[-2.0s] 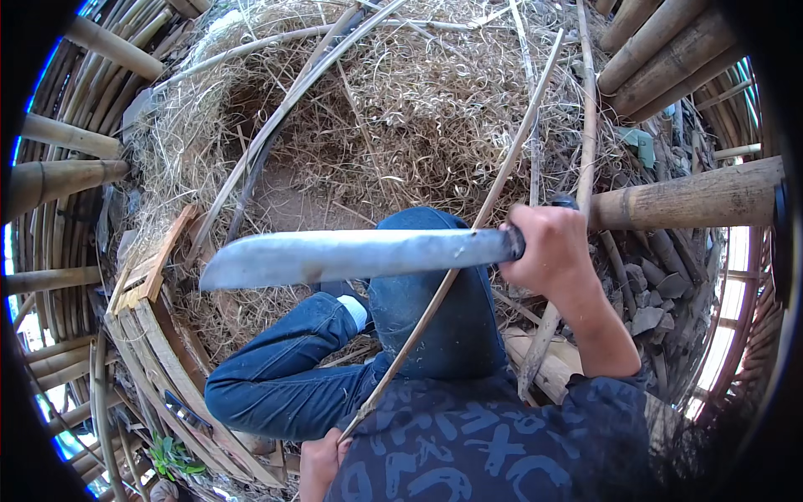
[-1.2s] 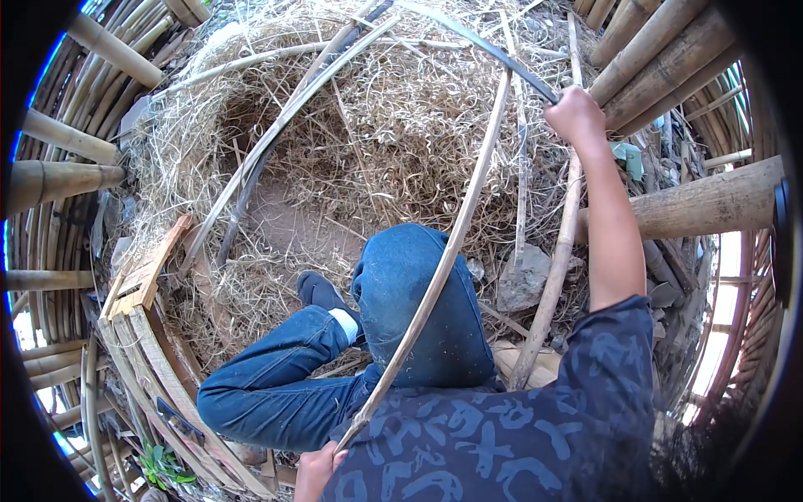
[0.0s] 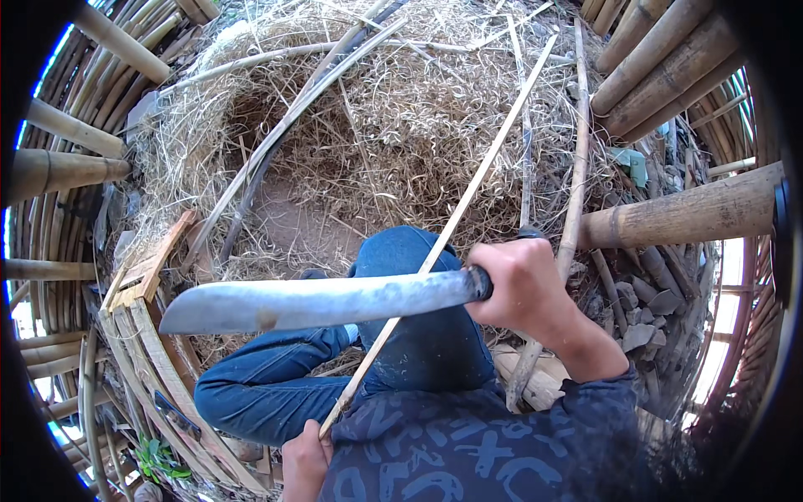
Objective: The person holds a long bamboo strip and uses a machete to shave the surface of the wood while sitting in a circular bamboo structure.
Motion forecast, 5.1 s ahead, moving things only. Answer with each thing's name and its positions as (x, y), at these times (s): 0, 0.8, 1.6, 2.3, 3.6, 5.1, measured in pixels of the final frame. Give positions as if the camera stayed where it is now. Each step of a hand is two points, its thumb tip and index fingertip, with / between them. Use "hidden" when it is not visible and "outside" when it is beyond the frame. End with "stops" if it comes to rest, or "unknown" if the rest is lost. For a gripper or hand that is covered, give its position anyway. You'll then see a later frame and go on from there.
steel machete with black handle: (358, 300) (463, 107) (580, 123) (577, 134) (401, 130) (578, 109)
long pale bamboo strip: (442, 243) (436, 260) (443, 273) (436, 243) (442, 242) (443, 234)
right hand: (469, 290)/(479, 271) (547, 183)/(560, 181) (569, 105)/(576, 116) (560, 176)/(564, 188) (510, 211)/(520, 205) (567, 127)/(576, 136)

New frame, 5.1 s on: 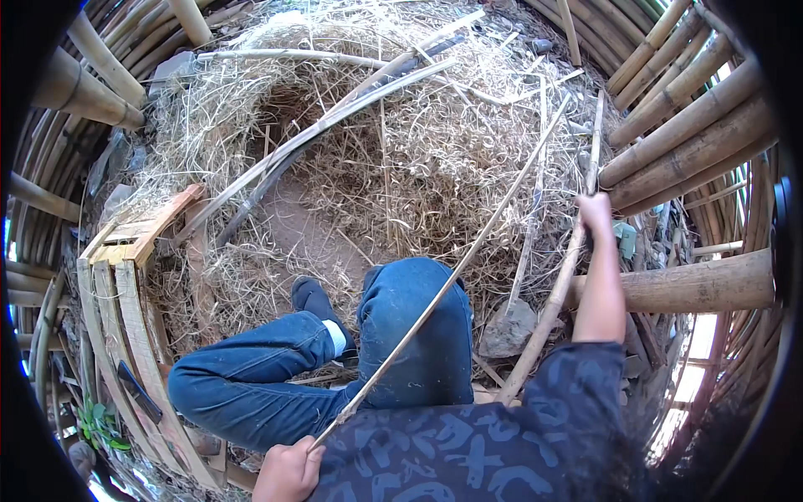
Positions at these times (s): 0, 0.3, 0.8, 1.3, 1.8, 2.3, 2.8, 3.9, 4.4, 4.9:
steel machete with black handle: (591, 182) (564, 213) (396, 254) (411, 249) (543, 126) (565, 192) (389, 271) (378, 263) (458, 152) (594, 189)
long pale bamboo strip: (458, 272) (449, 260) (450, 258) (442, 285) (445, 277) (426, 246) (415, 246) (427, 250) (419, 253) (412, 237)
left hand: (317, 456)/(316, 444) (309, 449)/(312, 442) (318, 448)/(320, 444) (325, 465)/(330, 443) (318, 461)/(321, 441) (314, 444)/(315, 444) (313, 442)/(307, 459) (311, 437)/(303, 456) (310, 436)/(303, 456) (298, 433)/(295, 452)
right hand: (578, 196)/(583, 205) (532, 247)/(534, 254) (495, 284)/(504, 276) (506, 275)/(520, 266) (572, 183)/(579, 183) (538, 229)/(537, 237) (488, 292)/(501, 284) (478, 280)/(492, 268) (531, 211)/(536, 206) (560, 211)/(565, 216)

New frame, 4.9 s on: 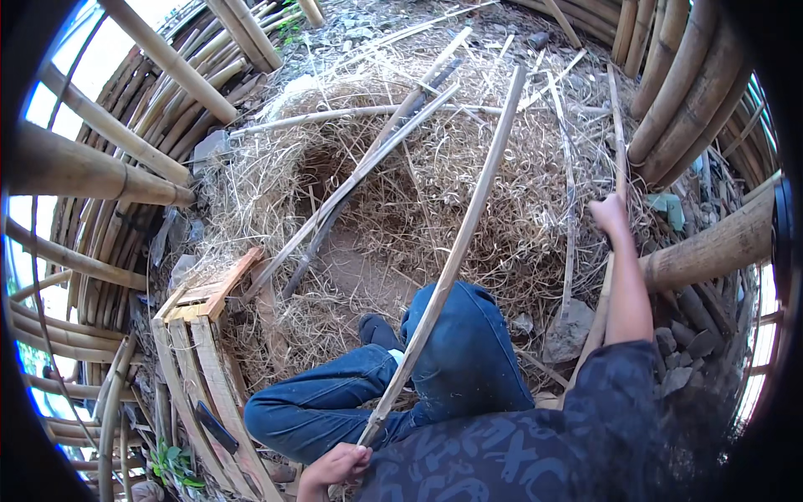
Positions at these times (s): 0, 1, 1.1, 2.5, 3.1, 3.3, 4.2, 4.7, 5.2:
steel machete with black handle: (619, 169) (424, 315) (422, 313) (587, 139) (426, 266) (419, 290) (438, 258) (442, 265) (518, 161)
long pale bamboo strip: (453, 261) (461, 265) (468, 275) (443, 266) (469, 269) (470, 280) (505, 311) (503, 309) (500, 322)
left hand: (364, 450)/(361, 468) (364, 442)/(360, 438) (364, 438)/(350, 446) (350, 436)/(333, 455) (368, 452)/(346, 471) (364, 452)/(346, 470) (359, 462)/(344, 474) (374, 468)/(354, 478) (371, 469)/(353, 478)
right hand: (592, 202)/(599, 206) (514, 317)/(529, 302) (511, 320)/(528, 305) (609, 201)/(613, 207) (518, 299)/(525, 288) (513, 306)/(521, 293) (540, 298)/(550, 291) (541, 284)/(550, 272) (580, 212)/(587, 212)

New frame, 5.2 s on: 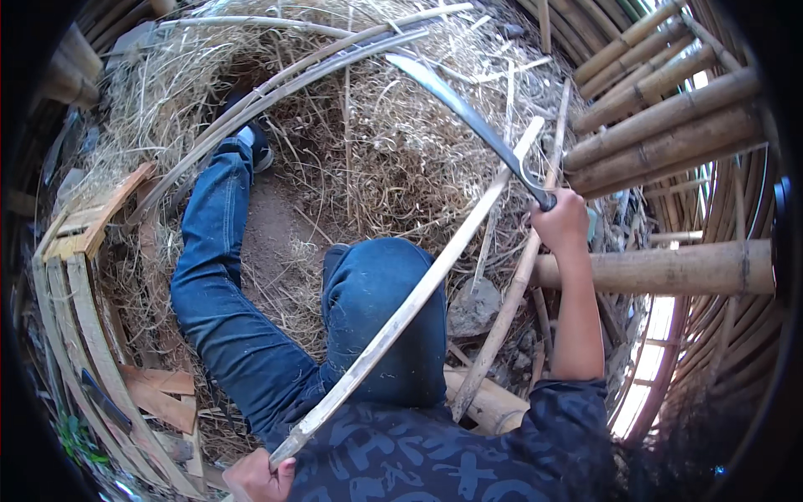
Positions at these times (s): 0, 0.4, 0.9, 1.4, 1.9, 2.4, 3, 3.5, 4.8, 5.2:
steel machete with black handle: (483, 129) (519, 94) (503, 199) (506, 130) (331, 269) (348, 254) (496, 137) (422, 159) (549, 164) (401, 222)
long pale bamboo strip: (424, 291) (423, 289) (367, 240) (329, 232) (388, 254) (385, 268) (391, 268) (398, 277) (429, 309) (437, 300)
left hand: (288, 455)/(269, 467) (295, 457)/(280, 468) (269, 449)/(269, 456) (253, 444)/(255, 447) (253, 441)/(255, 445) (266, 446)/(267, 450) (266, 450)/(258, 450) (269, 452)/(261, 454) (288, 449)/(278, 452) (291, 448)/(274, 454)
right hand: (533, 199)/(538, 201) (554, 163)/(560, 166) (502, 243)/(503, 251) (457, 235)/(462, 249) (435, 296)/(444, 278) (454, 282)/(467, 273) (511, 218)/(516, 218) (507, 231)/(515, 228) (512, 255)/(519, 262) (502, 272)/(513, 264)

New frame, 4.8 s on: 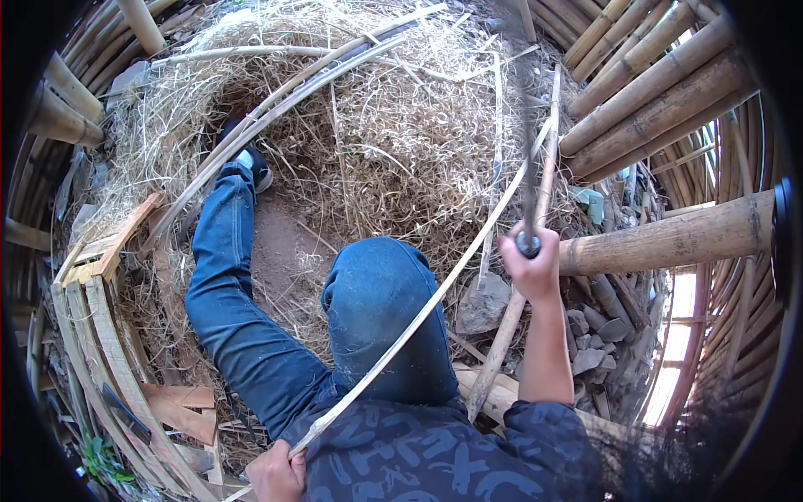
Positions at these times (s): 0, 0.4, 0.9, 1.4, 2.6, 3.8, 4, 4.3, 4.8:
steel machete with black handle: (527, 144) (389, 221) (478, 138) (559, 164) (533, 210) (469, 216) (346, 215) (361, 231) (375, 187)
long pale bamboo strip: (430, 305) (437, 295) (433, 305) (431, 313) (407, 251) (396, 233) (399, 229) (401, 234) (406, 247)
left hand: (298, 449)/(289, 453) (299, 448)/(284, 455) (306, 449)/(287, 461) (319, 444)/(300, 456) (283, 418)/(276, 425) (275, 415)/(266, 424) (273, 414)/(264, 409) (277, 420)/(274, 420) (292, 421)/(288, 422)
right hand: (502, 241)/(511, 248) (495, 259)/(505, 250) (537, 211)/(544, 209) (555, 184)/(563, 193) (475, 238)/(460, 258) (450, 264)/(457, 268) (446, 274)/(455, 257) (461, 264)/(467, 248) (470, 230)/(476, 219)

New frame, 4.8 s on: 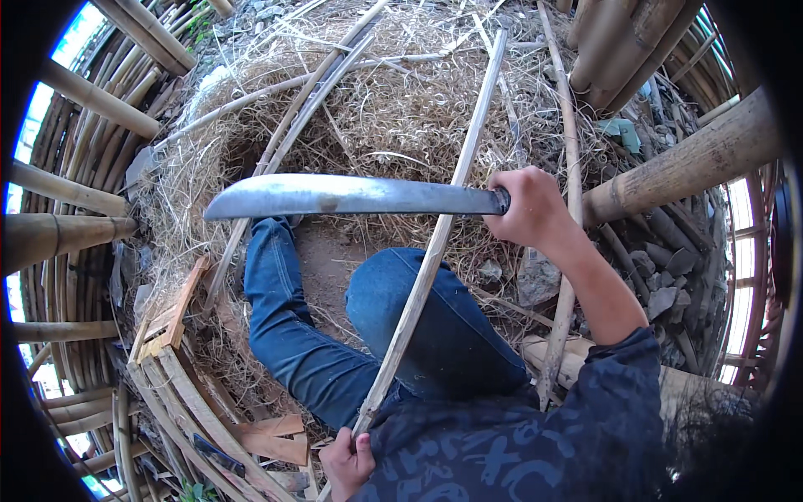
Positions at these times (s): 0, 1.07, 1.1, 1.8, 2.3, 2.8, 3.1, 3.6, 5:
steel machete with black handle: (383, 197) (411, 59) (428, 46) (549, 66) (330, 244) (342, 250) (406, 95) (358, 242) (538, 112)
long pale bamboo strip: (439, 241) (424, 232) (426, 232) (369, 231) (381, 222) (412, 229) (424, 243) (429, 231) (380, 233)
left hand: (364, 431)/(361, 433) (371, 430)/(363, 428) (370, 430)/(362, 429) (357, 439)/(360, 433) (353, 446)/(357, 438) (363, 449)/(367, 447) (360, 451)/(363, 451) (365, 450)/(366, 449) (357, 443)/(365, 448)
right hand: (490, 209)/(494, 195) (489, 108)/(496, 107) (492, 102)/(499, 102) (541, 97)/(545, 109) (450, 240)/(456, 223) (451, 227)/(462, 207) (497, 133)/(508, 126) (473, 218)/(479, 207) (532, 132)/(534, 141)

